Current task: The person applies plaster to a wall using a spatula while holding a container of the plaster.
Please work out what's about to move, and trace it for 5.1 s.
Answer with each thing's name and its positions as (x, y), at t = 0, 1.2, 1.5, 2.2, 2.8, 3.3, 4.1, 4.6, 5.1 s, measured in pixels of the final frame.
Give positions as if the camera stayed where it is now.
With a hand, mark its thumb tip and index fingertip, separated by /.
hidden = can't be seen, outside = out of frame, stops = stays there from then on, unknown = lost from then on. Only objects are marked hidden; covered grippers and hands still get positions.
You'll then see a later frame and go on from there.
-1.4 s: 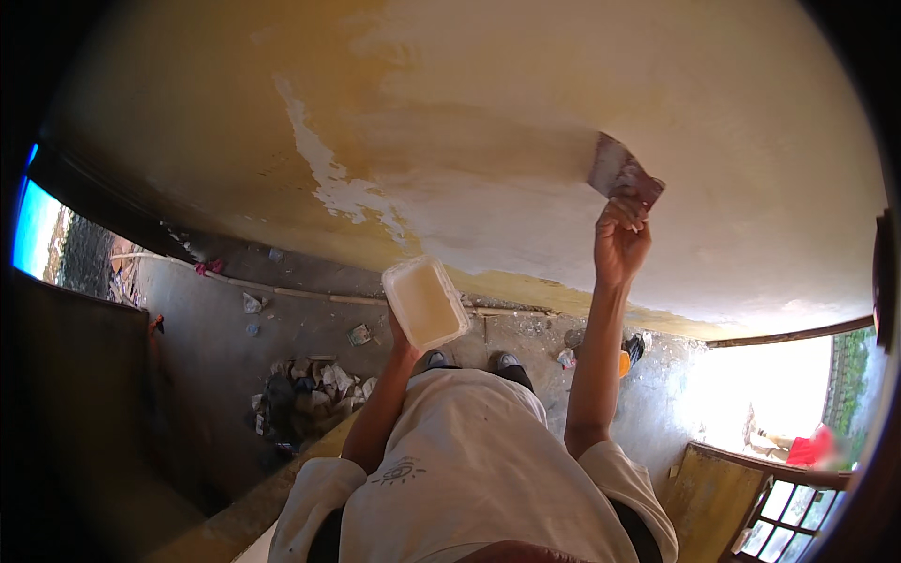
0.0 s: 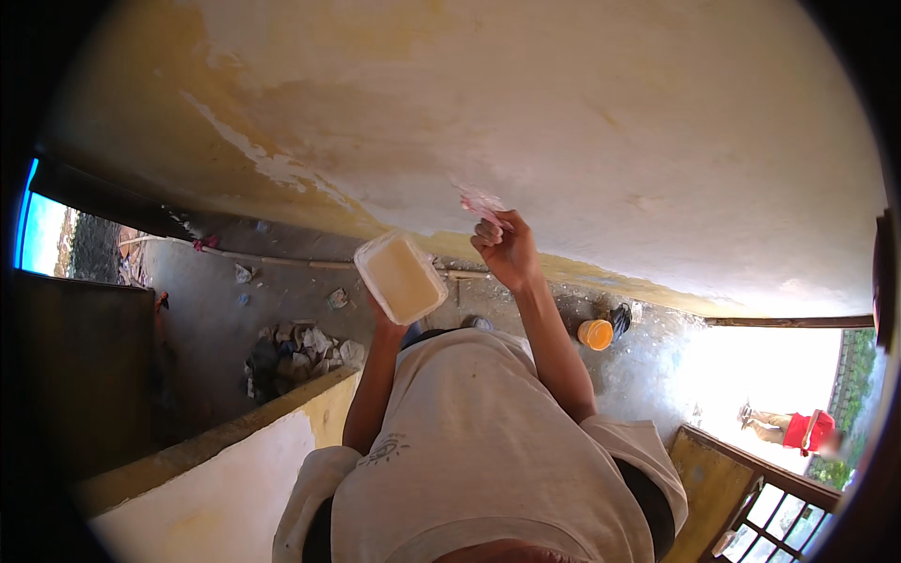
white plastic plaster tub: (401, 277) (420, 308) (433, 304) (429, 296) (408, 290) (379, 279) (339, 263) (308, 256) (302, 262)
reddish flat plastering spatula: (481, 205) (477, 179) (634, 164) (540, 177) (440, 280) (373, 267) (328, 256) (323, 250) (243, 159)
left hand: (368, 274)/(391, 255) (400, 314)/(404, 287) (403, 310)/(423, 280) (398, 300)/(415, 275) (384, 279)/(414, 262) (349, 262)/(379, 246) (315, 242)/(348, 229) (292, 239)/(324, 223) (275, 259)/(294, 240)
right hand: (506, 211)/(506, 219) (503, 184)/(491, 181) (644, 205)/(635, 191) (560, 188)/(551, 188) (467, 287)/(472, 285) (382, 255)/(385, 252) (341, 241)/(346, 238) (343, 248)/(334, 244) (264, 168)/(250, 169)

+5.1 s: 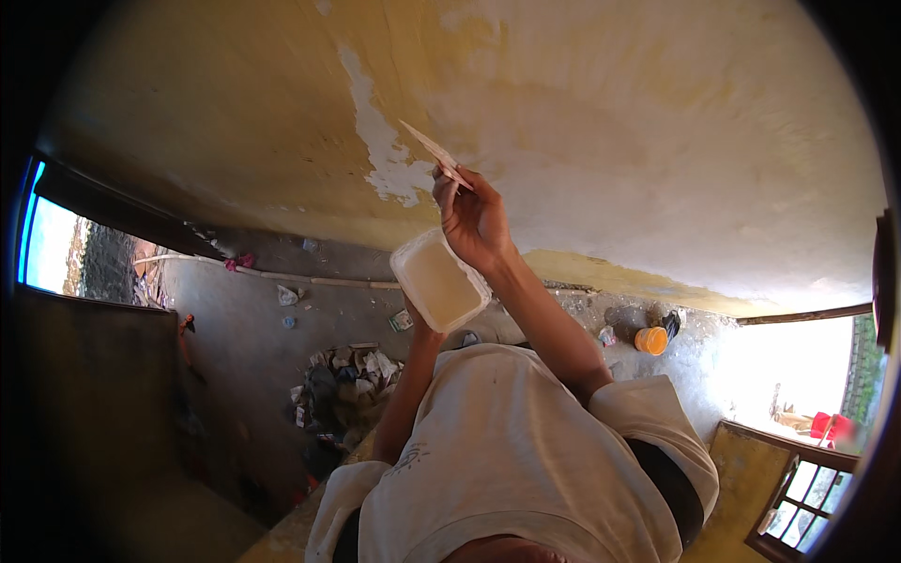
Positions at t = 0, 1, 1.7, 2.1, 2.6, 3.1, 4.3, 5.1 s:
reddish flat plastering spatula: (435, 152) (432, 127) (447, 156) (575, 77) (417, 132) (620, 84) (423, 138) (450, 165)
left hand: (406, 277)/(427, 256) (401, 280)/(424, 259) (404, 278)/(430, 257) (415, 271)/(446, 252) (404, 280)/(429, 260) unknown
right hand: (468, 168)/(446, 166) (460, 128)/(443, 120) (478, 163)/(456, 160) (617, 113)/(607, 95) (446, 137)/(427, 129) (626, 134)/(624, 115) (457, 131)/(432, 127) (473, 159)/(458, 159)

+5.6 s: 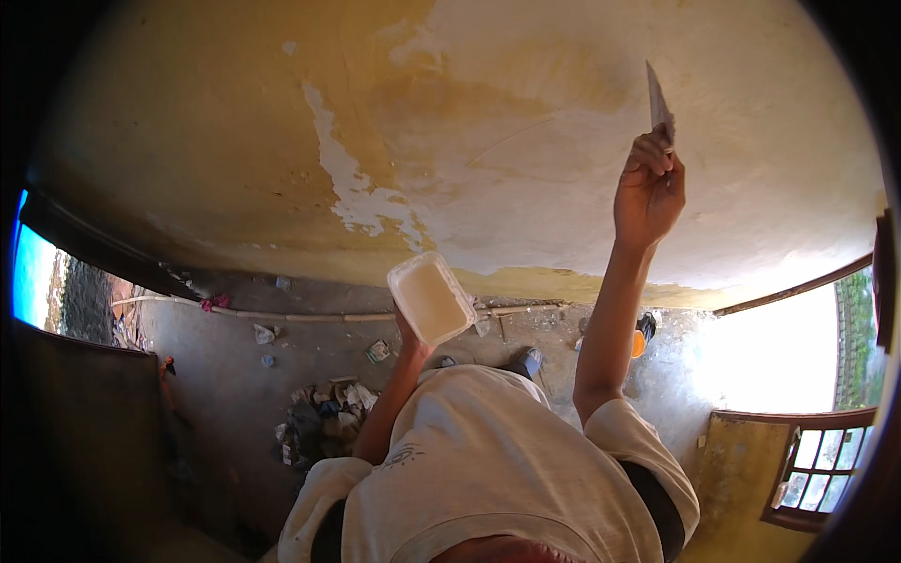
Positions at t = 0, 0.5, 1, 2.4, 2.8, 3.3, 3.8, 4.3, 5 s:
white plastic plaster tub: (431, 298) (400, 317) (423, 310) (496, 299) (509, 306) (524, 313) (522, 340) (496, 372) (458, 327)
reddish flat plastering spatula: (660, 110) (402, 202) (598, 127) (704, 161) (605, 191) (699, 192) (518, 242) (505, 265) (515, 265)
left hand: (402, 291)/(428, 274) (369, 318)/(387, 297) (392, 307)/(414, 288) (466, 296)/(490, 278) (481, 302)/(498, 280) (499, 318)/(511, 294) (500, 355)/(504, 327) (474, 390)/(474, 359) (427, 329)/(448, 303)
right hand: (671, 153)/(665, 131) (420, 202)/(405, 201) (617, 165)/(616, 151) (709, 195)/(710, 183) (622, 198)/(612, 191) (706, 217)/(701, 207) (530, 246)/(520, 252) (520, 280)/(513, 272) (531, 278)/(529, 272)

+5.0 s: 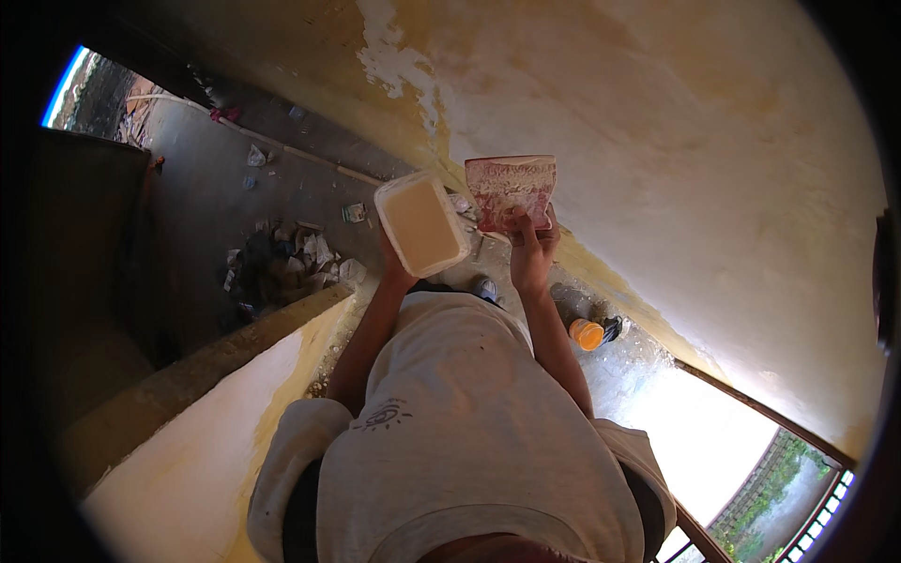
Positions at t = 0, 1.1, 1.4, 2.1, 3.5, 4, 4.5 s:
white plastic plaster tub: (421, 224) (422, 206) (467, 214) (368, 228) (360, 230) (418, 206) (474, 212)
reddish flat plastering spatula: (510, 191) (605, 151) (714, 230) (474, 128) (436, 92) (601, 97) (597, 221)
left hand: (388, 212)/(424, 195) (392, 191)/(420, 185) (442, 189)/(475, 189) (360, 243)/(356, 210) (358, 245)/(345, 213) (381, 197)/(413, 183) (444, 187)/(481, 184)
right hand: (519, 214)/(519, 207) (622, 182)/(611, 158) (710, 266)/(712, 241) (486, 140)/(479, 136) (451, 95)/(437, 89) (621, 132)/(620, 109) (634, 246)/(621, 243)

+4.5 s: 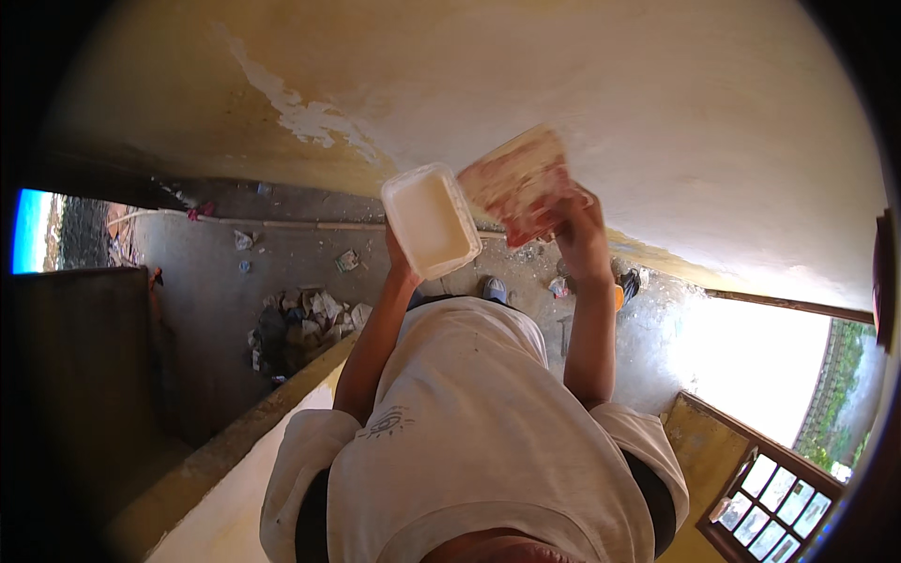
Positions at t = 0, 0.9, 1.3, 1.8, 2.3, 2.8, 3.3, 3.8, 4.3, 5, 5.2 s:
white plastic plaster tub: (429, 221) (443, 230) (398, 248) (324, 220) (318, 210) (312, 223) (327, 218) (328, 218) (336, 214) (318, 228) (322, 228)
reddish flat plastering spatula: (521, 184) (489, 216) (460, 196) (362, 107) (404, 106) (354, 117) (435, 88) (391, 149) (458, 103) (386, 154) (389, 138)
left hand: (392, 209)/(428, 193) (414, 219)/(448, 200) (373, 261)/(389, 231) (293, 235)/(310, 210) (284, 214)/(305, 195) (283, 224)/(303, 205) (296, 213)/(320, 198) (300, 211)/(324, 196) (305, 204)/(332, 190) (288, 230)/(310, 214) unknown
right hand: (569, 193)/(555, 195) (519, 216)/(506, 209) (481, 204)/(467, 196) (386, 117)/(373, 115) (422, 129)/(404, 116) (373, 130)/(363, 125) (461, 117)/(444, 97) (406, 158)/(399, 154) (485, 123)/(467, 107) (398, 161)/(391, 158) (407, 147)/(398, 142)

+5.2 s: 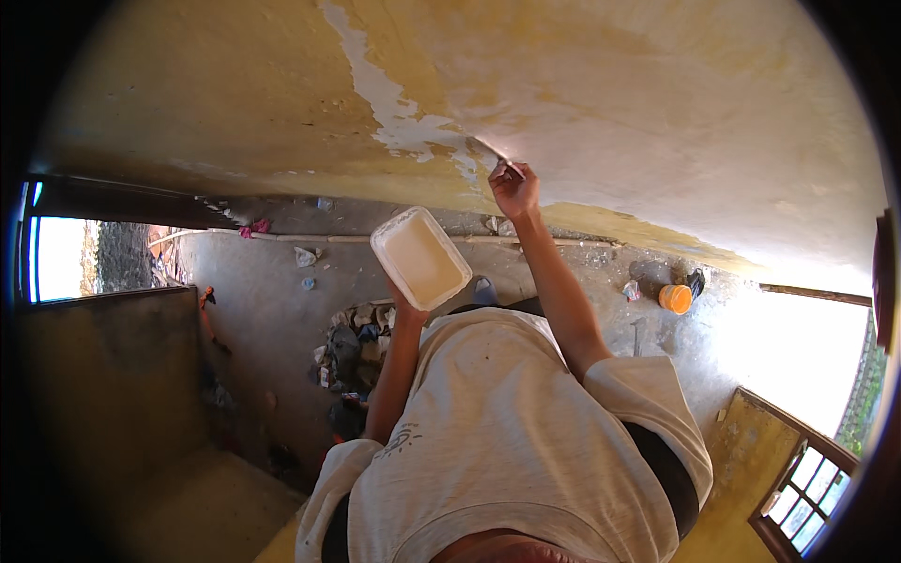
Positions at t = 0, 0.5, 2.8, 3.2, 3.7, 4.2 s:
reddish flat plastering spatula: (496, 155) (621, 176) (502, 183) (552, 162) (510, 193) (541, 171)
right hand: (515, 164)/(506, 160) (626, 193)/(618, 181) (515, 191)/(506, 189) (569, 180)/(560, 172) (522, 200)/(513, 200) (553, 181)/(544, 176)

